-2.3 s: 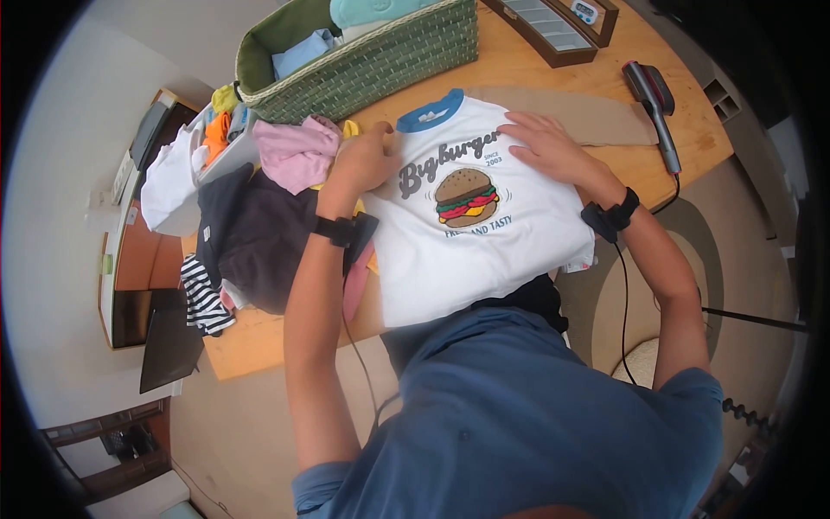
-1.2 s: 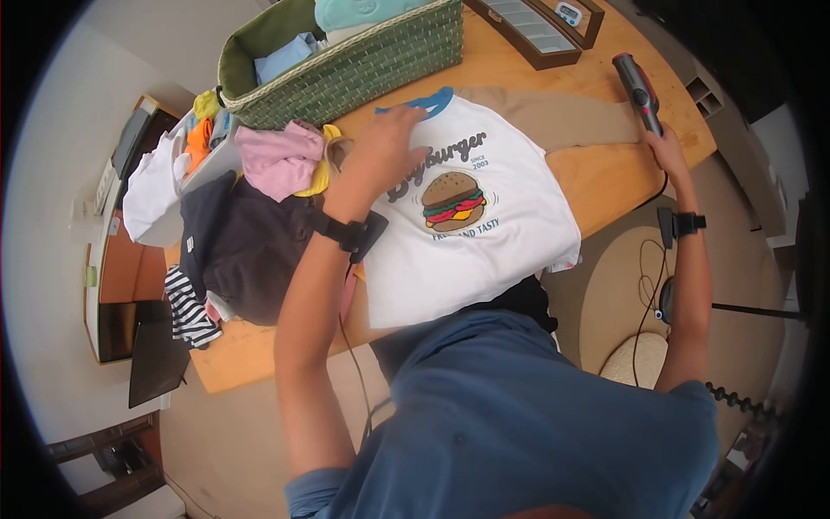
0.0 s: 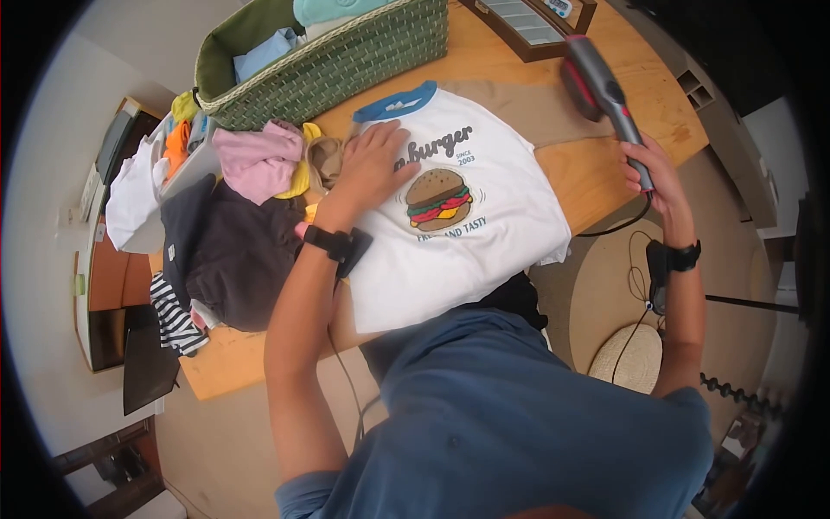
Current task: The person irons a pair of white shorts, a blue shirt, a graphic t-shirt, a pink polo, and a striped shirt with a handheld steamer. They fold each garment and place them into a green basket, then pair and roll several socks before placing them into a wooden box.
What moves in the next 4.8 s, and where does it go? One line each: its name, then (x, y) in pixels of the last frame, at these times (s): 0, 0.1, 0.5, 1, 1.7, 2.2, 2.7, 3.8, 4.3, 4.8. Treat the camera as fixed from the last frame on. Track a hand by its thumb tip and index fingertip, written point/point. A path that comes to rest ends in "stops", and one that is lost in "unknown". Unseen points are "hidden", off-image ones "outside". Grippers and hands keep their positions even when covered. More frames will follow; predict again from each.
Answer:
white burger graphic t-shirt with tan sleeves: (441, 202) (442, 203) (441, 202) (439, 203) (438, 202) (459, 174) (479, 166) (493, 185) (494, 184) (499, 179)
gray and pink handheld steamer: (607, 97) (559, 89) (538, 173) (606, 158) (627, 94) stops
left hand: (413, 167)/(404, 134) (413, 167)/(405, 134) (415, 168)/(405, 134) (395, 160)/(387, 126) (336, 160)/(330, 143) (263, 151)/(267, 155) (266, 190)/(266, 176) (266, 213)/(260, 207) (288, 233)/(276, 201) (275, 198)/(269, 187)
right hand: (626, 141)/(620, 139) (598, 137)/(590, 133) (598, 204)/(586, 198) (652, 216)/(639, 193) (576, 109)/(582, 88) (543, 92)/(547, 90) (482, 286)/(458, 255) (454, 118)/(440, 102) (446, 93)/(450, 71) (466, 84)/(468, 73)

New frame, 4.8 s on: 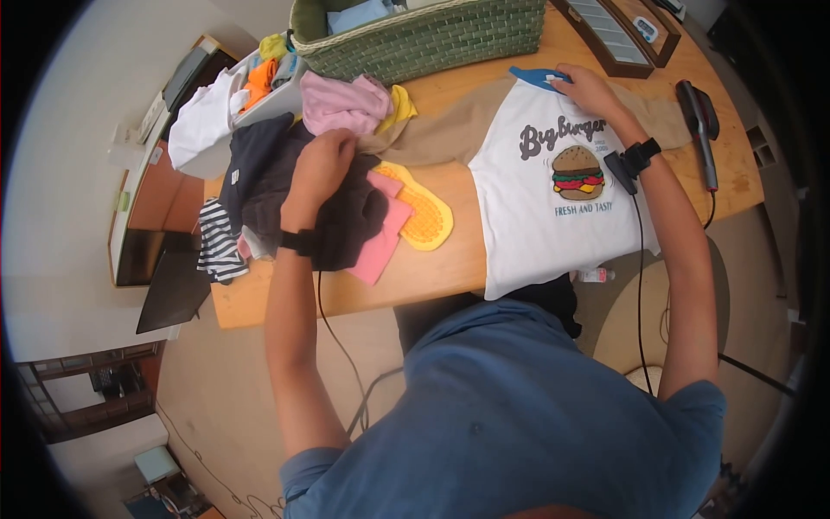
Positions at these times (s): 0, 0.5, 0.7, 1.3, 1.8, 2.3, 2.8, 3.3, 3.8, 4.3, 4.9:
white burger graphic t-shirt with tan sleeves: (573, 175) (578, 154) (577, 170) (577, 169) (575, 170) (573, 172) (559, 200) (543, 197) (571, 168) (571, 169) (574, 161)
gray and pink handheld steamer: (699, 123) (699, 123) (699, 123) (699, 123) (702, 116) (601, 120) (538, 167) (509, 156) (440, 146) (594, 109) (699, 110)
left hand: (354, 145)/(349, 134) (365, 151)/(357, 144) (343, 133)/(340, 135) (323, 122)/(314, 119) (313, 119)/(312, 113) (417, 148)/(418, 135) (416, 152)/(417, 143) (340, 123)/(328, 107) (328, 144)/(318, 142) (310, 120)/(314, 119) (358, 72)/(369, 48)
right hand: (555, 82)/(557, 73) (493, 186)/(479, 162) (484, 232)/(483, 219) (674, 127)/(679, 109) (701, 148)/(708, 138) (644, 169)/(633, 155) (595, 210)/(579, 196) (559, 208)/(555, 199) (478, 181)/(475, 177) (624, 168)/(617, 149) (680, 132)/(695, 107)

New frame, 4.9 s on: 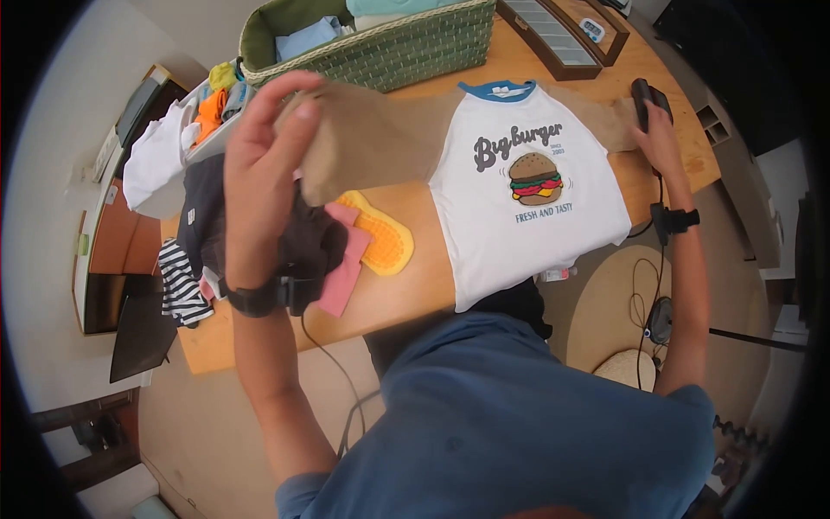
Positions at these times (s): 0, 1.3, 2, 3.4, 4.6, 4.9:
white burger graphic t-shirt with tan sleeves: (532, 178) (558, 203) (483, 202) stops
gray and pink handheld steamer: (648, 104) hidden (656, 112) (609, 113) (555, 163) (603, 262)
left hand: (312, 106)/(322, 79) (367, 99)/(386, 63) (419, 137)/(413, 115) (445, 162)/(449, 142) stops
right hand: (631, 127)/(644, 101) (792, 217)/(789, 188) (611, 116)/(615, 102) (641, 178)/(634, 173) (618, 212)/(597, 194) (661, 281)/(645, 271)

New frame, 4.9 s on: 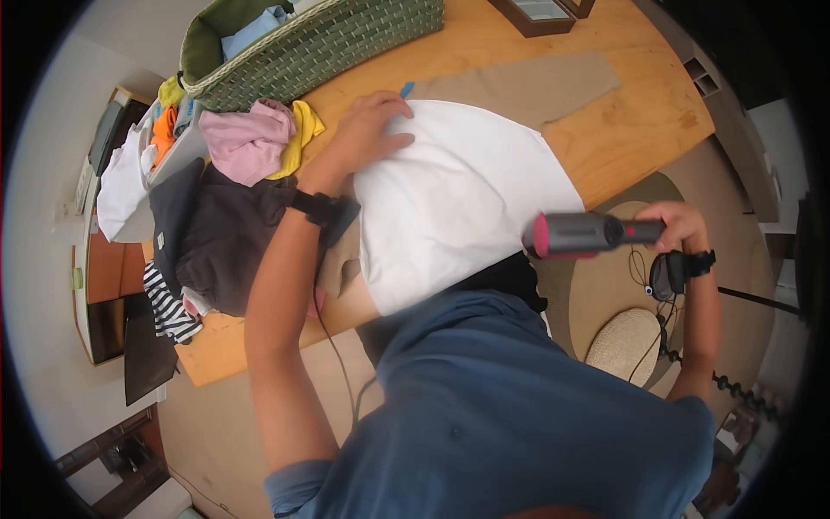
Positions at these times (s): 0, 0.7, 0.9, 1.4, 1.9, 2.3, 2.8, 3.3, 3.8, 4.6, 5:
white burger graphic t-shirt with tan sleeves: (451, 184) (452, 182) (455, 182) (456, 173) (500, 156) (489, 163) (499, 157) (495, 152) (500, 151) (497, 161) (491, 147)
gray and pink handheld steamer: (593, 234) (635, 69) (638, 75) (638, 75) (638, 75) (638, 75) (638, 75) (638, 75) (633, 67) (453, 91) (502, 240)
left hand: (407, 139)/(407, 118) (346, 156)/(334, 135) (340, 169)/(333, 148) (342, 147)/(327, 119) (330, 150)/(324, 126) (290, 120)/(284, 108) (284, 141)/(283, 124) (272, 172)/(269, 155) (364, 145)/(363, 129) (381, 158)/(385, 144) (381, 157)/(385, 144)
right hand: (659, 251)/(640, 239) (645, 118)/(654, 97) (577, 103)/(574, 78) (477, 82)/(481, 78) (506, 109)/(495, 79) (497, 145)/(482, 112) (479, 116)/(464, 93) (464, 69)/(440, 44) (639, 103)/(646, 85) (503, 118)/(504, 114) (566, 254)/(546, 238)

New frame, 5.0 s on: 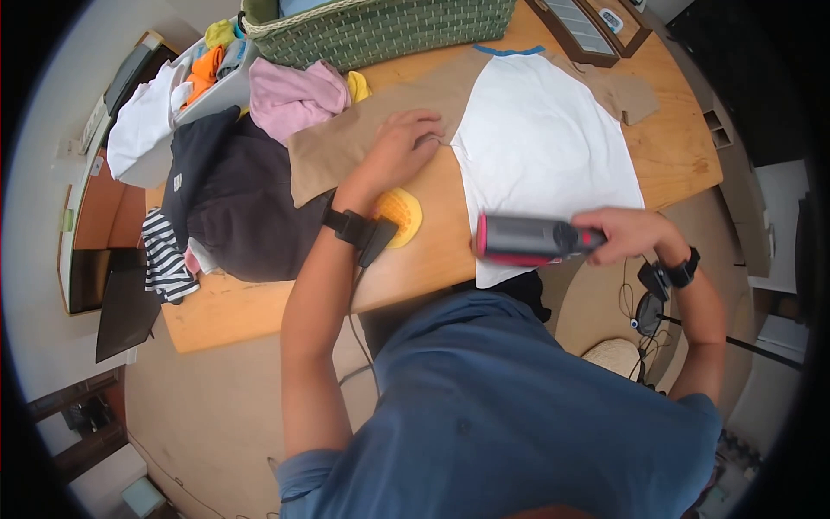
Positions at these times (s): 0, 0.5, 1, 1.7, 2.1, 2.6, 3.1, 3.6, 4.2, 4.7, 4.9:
white burger graphic t-shirt with tan sleeves: (538, 156) (513, 167) (539, 132) (550, 157) (561, 158) (557, 176) (582, 171) (517, 158) (517, 162) (511, 151) (538, 130)
gray and pink handheld steamer: (542, 240) (499, 88) (407, 146) (685, 119) (683, 128) stops
left hand: (433, 143)/(439, 131) (317, 126)/(311, 111) (313, 142)/(308, 132) (337, 108)/(339, 96) (353, 105)/(359, 92) (452, 74)/(476, 34) (501, 94)/(506, 79) (426, 105)/(418, 83) (410, 104)/(409, 84) (418, 138)/(415, 95) (404, 72)/(404, 44)
right hand: (594, 263)/(577, 246) (513, 116)/(517, 124) (447, 174)/(439, 173) (676, 144)/(681, 143) (621, 121)/(628, 92) (539, 107)/(533, 67) (658, 99)/(639, 74) (571, 58)/(566, 56) (545, 264)/(544, 238) (590, 203)/(581, 188) (665, 151)/(652, 137)

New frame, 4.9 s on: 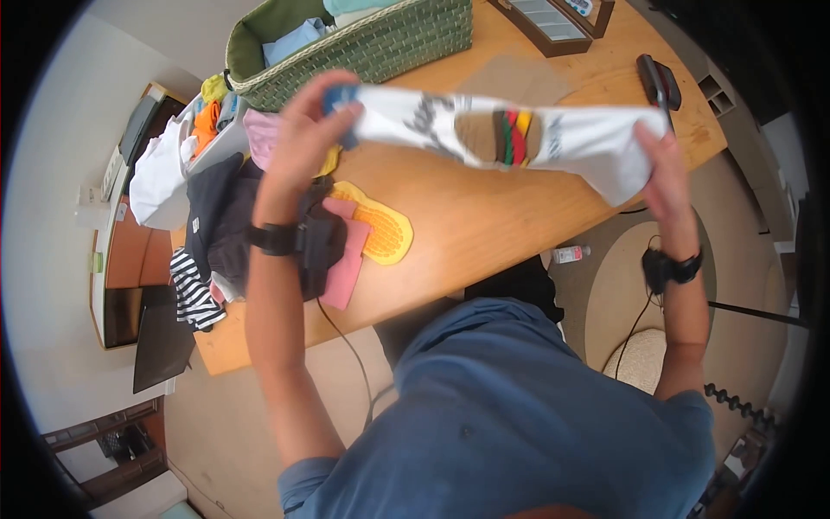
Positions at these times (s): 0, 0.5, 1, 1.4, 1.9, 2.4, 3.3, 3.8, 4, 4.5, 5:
white burger graphic t-shirt with tan sleeves: (493, 134) (457, 56) (459, 61) (475, 50) (450, 12) (440, 2) (499, 227) (495, 224) (494, 227) (496, 231) (477, 202)
left hand: (359, 108)/(356, 82) (219, 16)/(238, 11) (176, 173)/(217, 42) (130, 45)/(162, 15) unknown

